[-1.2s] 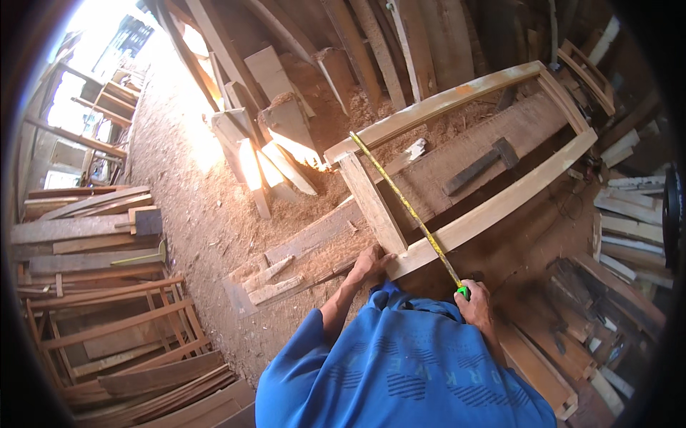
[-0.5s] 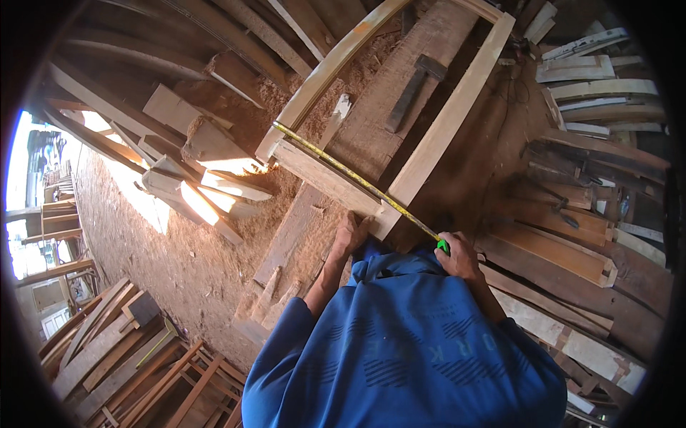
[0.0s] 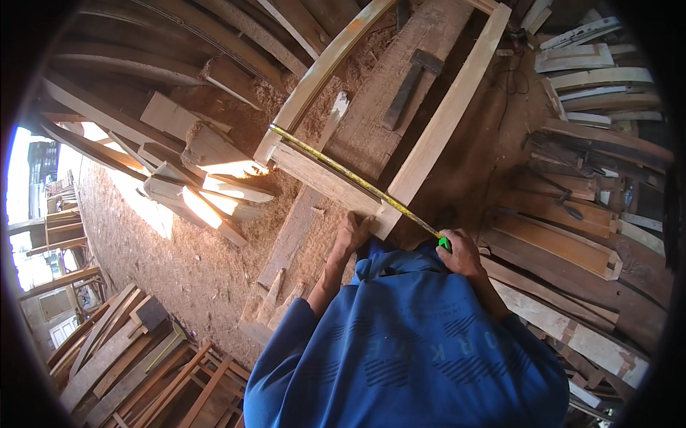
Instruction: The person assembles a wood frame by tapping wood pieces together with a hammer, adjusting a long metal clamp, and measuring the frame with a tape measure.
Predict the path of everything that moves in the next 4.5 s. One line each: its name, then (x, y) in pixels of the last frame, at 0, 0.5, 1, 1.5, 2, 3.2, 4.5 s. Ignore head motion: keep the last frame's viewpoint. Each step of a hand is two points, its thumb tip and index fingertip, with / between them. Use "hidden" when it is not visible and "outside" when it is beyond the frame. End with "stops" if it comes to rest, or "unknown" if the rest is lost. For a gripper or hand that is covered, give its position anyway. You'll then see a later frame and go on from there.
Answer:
green tape measure with yellow blade: (444, 244) (446, 244) (445, 243) (440, 238) (476, 205) (511, 98) (511, 89)
long rectangular pale wooden frame: (448, 113) (448, 113) (448, 113) (448, 113) (448, 113) (475, 75) (502, 59)
left hand: (375, 226)/(360, 220) (376, 226)/(362, 220) (375, 227)/(362, 220) (369, 229)/(358, 224) (415, 172)/(400, 143) (355, 64)/(331, 44) (358, 57)/(334, 34)
right hand: (439, 249)/(442, 233) (441, 250)/(444, 235) (441, 249)/(444, 233) (437, 246)/(437, 227) (474, 205)/(475, 193) (510, 90)/(507, 88) (504, 72)/(497, 74)

